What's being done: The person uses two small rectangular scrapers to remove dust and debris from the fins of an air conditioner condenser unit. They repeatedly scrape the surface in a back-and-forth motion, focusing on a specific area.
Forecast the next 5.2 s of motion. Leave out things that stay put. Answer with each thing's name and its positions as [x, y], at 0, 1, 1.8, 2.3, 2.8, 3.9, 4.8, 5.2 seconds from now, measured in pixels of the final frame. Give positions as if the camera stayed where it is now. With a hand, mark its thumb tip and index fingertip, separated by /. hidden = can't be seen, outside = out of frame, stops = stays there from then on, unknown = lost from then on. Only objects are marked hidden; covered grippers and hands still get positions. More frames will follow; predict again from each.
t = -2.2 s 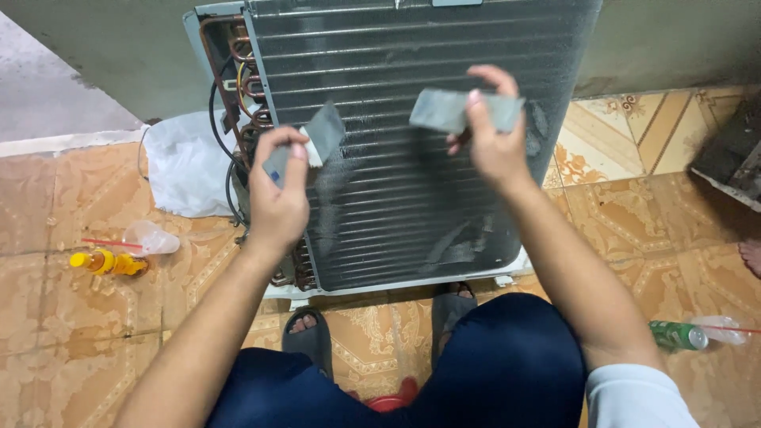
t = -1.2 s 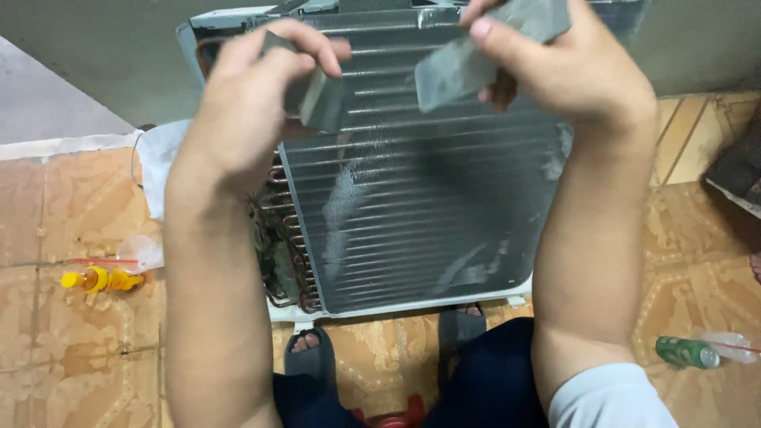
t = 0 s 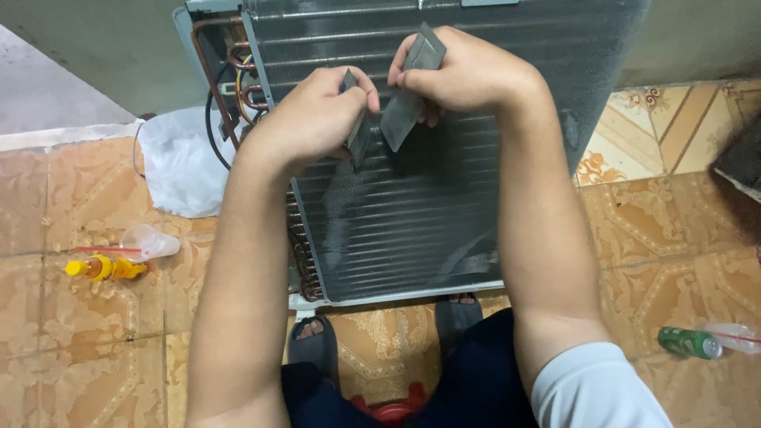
gray scraper with blue and white labels: [356, 119] [351, 104] [355, 106] [357, 104] [349, 103] [361, 122] [350, 111] [340, 118]
plain gray rectangular scraper: [411, 88] [418, 86] [409, 88] [405, 89] [413, 81] [418, 94] [428, 80] [418, 94]
left hand: [359, 92]/[377, 111] [345, 85]/[364, 93] [353, 87]/[371, 97] [354, 89]/[372, 96] [348, 80]/[364, 84] [362, 104]/[382, 112] [352, 88]/[368, 96] [341, 102]/[362, 110]
right hand: [404, 78]/[391, 85] [403, 76]/[403, 74] [399, 80]/[394, 76] [395, 78]/[392, 76] [394, 68]/[395, 67] [409, 86]/[403, 84] [413, 67]/[413, 65] [409, 86]/[404, 85]

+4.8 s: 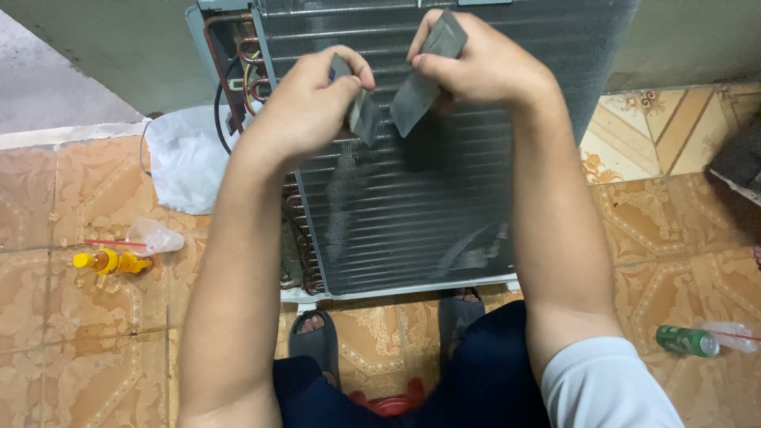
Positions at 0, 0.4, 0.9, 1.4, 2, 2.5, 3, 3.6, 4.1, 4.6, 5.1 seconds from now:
gray scraper with blue and white labels: [354, 101] [344, 109] [356, 107] [359, 106] [360, 101] [358, 100] [359, 99] [356, 91] [357, 126] [352, 118] [348, 120]
plain gray rectangular scraper: [428, 74] [418, 87] [411, 82] [409, 82] [407, 81] [408, 81] [409, 81] [412, 72] [385, 108] stops
left hand: [357, 79]/[371, 87] [345, 93]/[365, 101] [357, 88]/[373, 95] [359, 87]/[376, 94] [361, 82]/[376, 87] [358, 80]/[375, 87] [357, 78]/[375, 87] [354, 71]/[373, 75] [354, 112]/[375, 126] [349, 102]/[368, 110] [345, 105]/[366, 111]
right hand: [414, 62]/[414, 60] [410, 79]/[405, 78] [398, 70]/[396, 68] [396, 71]/[397, 68] [394, 70]/[395, 69] [396, 68]/[396, 67] [397, 69]/[396, 69] [398, 58]/[396, 56] [366, 109]/[374, 101] [364, 101]/[368, 99] [368, 99]/[369, 97]

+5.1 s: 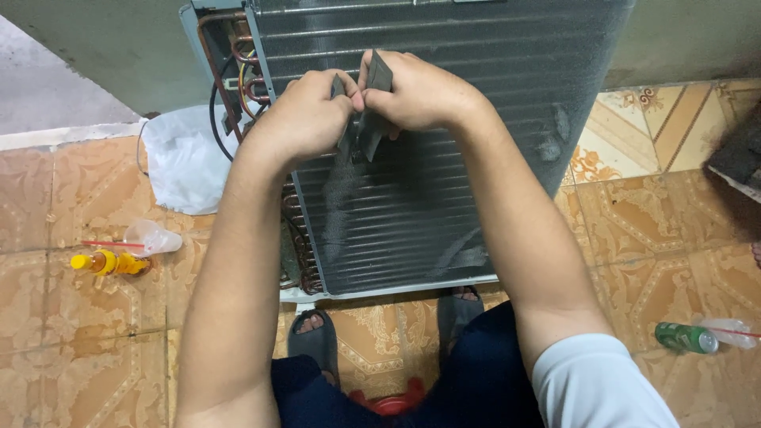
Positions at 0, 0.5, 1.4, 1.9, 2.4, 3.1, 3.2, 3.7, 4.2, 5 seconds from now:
gray scraper with blue and white labels: [344, 119] [342, 121] [320, 97] [315, 96] [339, 109] [352, 110] stops
plain gray rectangular scraper: [376, 105] [373, 106] [388, 77] [410, 70] [406, 89] [397, 92] [396, 92] stops
left hand: [341, 104]/[362, 111] [342, 102]/[362, 112] [316, 71]/[330, 66] [309, 72]/[321, 69] [338, 85]/[350, 86] [350, 86]/[366, 90] [351, 87]/[364, 92] [355, 87]/[370, 93] [354, 86]/[369, 91] [357, 88]/[372, 96]
right hand: [364, 98]/[365, 96] [359, 97]/[363, 96] [377, 60]/[374, 60] [400, 52]/[400, 53] [394, 70]/[394, 73] [387, 76]/[386, 78] [391, 79]/[386, 79] [383, 82]/[382, 82] stops

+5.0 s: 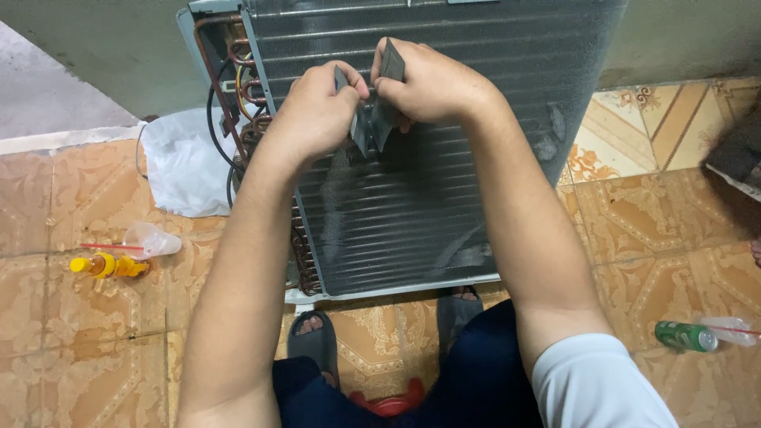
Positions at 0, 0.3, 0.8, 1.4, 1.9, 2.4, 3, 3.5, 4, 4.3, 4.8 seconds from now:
gray scraper with blue and white labels: [353, 113] [353, 110] [352, 102] [350, 92] [326, 94] [348, 114] [349, 114] [351, 114] [353, 113] [352, 108] [333, 97]
plain gray rectangular scraper: [386, 95] [388, 95] [393, 87] [395, 78] [413, 72] [392, 92] [385, 95] [383, 96] [384, 97] [387, 94] [405, 74]
left hand: [353, 90]/[368, 97] [354, 87]/[369, 94] [374, 81]/[381, 99] [350, 67]/[362, 64] [319, 71]/[338, 70] [348, 87]/[364, 90] [347, 90]/[362, 93] [349, 88]/[364, 93] [351, 91]/[366, 93] [349, 84]/[366, 85] [326, 67]/[343, 69]
right hand: [379, 84]/[379, 84] [377, 83]/[379, 83] [376, 85]/[381, 86] [376, 67]/[377, 64] [400, 58]/[404, 55] [382, 81]/[381, 80] [380, 83]/[376, 82] [378, 84]/[377, 83] [378, 86]/[377, 87] [376, 84]/[375, 83] [395, 56]/[396, 57]

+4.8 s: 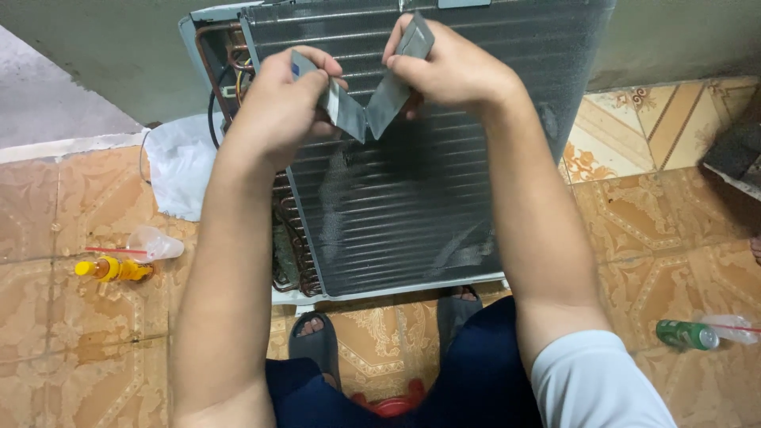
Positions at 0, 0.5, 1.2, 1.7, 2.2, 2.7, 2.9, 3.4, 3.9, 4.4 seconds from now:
gray scraper with blue and white labels: [329, 99] [344, 114] [343, 114] [346, 115] [343, 108] [329, 109] [333, 111] [338, 113] [341, 114] [348, 114]
plain gray rectangular scraper: [398, 76] [387, 97] [387, 97] [386, 97] [386, 92] [393, 88] [388, 93] stops
left hand: [322, 70]/[338, 71] [342, 91]/[358, 93] [337, 92]/[356, 92] [341, 93]/[357, 94] [340, 82]/[352, 80] [323, 84]/[337, 85] [328, 86]/[342, 85] [335, 89]/[349, 89] [336, 91]/[352, 91] [346, 96]/[359, 97]
right hand: [388, 59]/[389, 60] [378, 84]/[377, 85] [374, 83]/[375, 83] [376, 84]/[375, 83] [370, 78]/[370, 78] [382, 73]/[383, 72] [375, 78]/[377, 79] [372, 83]/[373, 84] stops

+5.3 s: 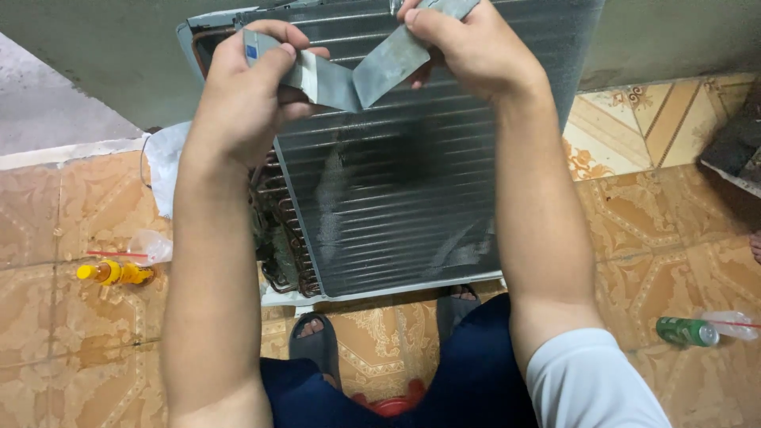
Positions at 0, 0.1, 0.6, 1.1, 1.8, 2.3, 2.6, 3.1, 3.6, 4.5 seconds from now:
gray scraper with blue and white labels: [302, 73] [293, 72] [280, 66] [311, 160] [313, 186] [306, 181] [312, 174] [338, 141] [330, 159] [308, 174]
plain gray rectangular scraper: [410, 45] [420, 38] [447, 11] [410, 97] [410, 147] [411, 138] [408, 145] [418, 135] [423, 132] [380, 159]
left hand: [288, 51]/[297, 43] [282, 53]/[297, 44] [293, 36]/[283, 45] [323, 166]/[314, 159] [317, 194]/[322, 189] [309, 192]/[312, 183] [319, 185]/[321, 183] [346, 153]/[348, 147] [338, 173]/[340, 171] [314, 183]/[316, 178]
right hand: [409, 17]/[402, 16] [420, 8]/[418, 19] outside/[455, 11] [409, 80]/[403, 40] [414, 153]/[416, 117] [402, 152]/[422, 103] [410, 145]/[416, 109] [422, 133]/[427, 103] [426, 135]/[434, 108] [379, 157]/[371, 141]

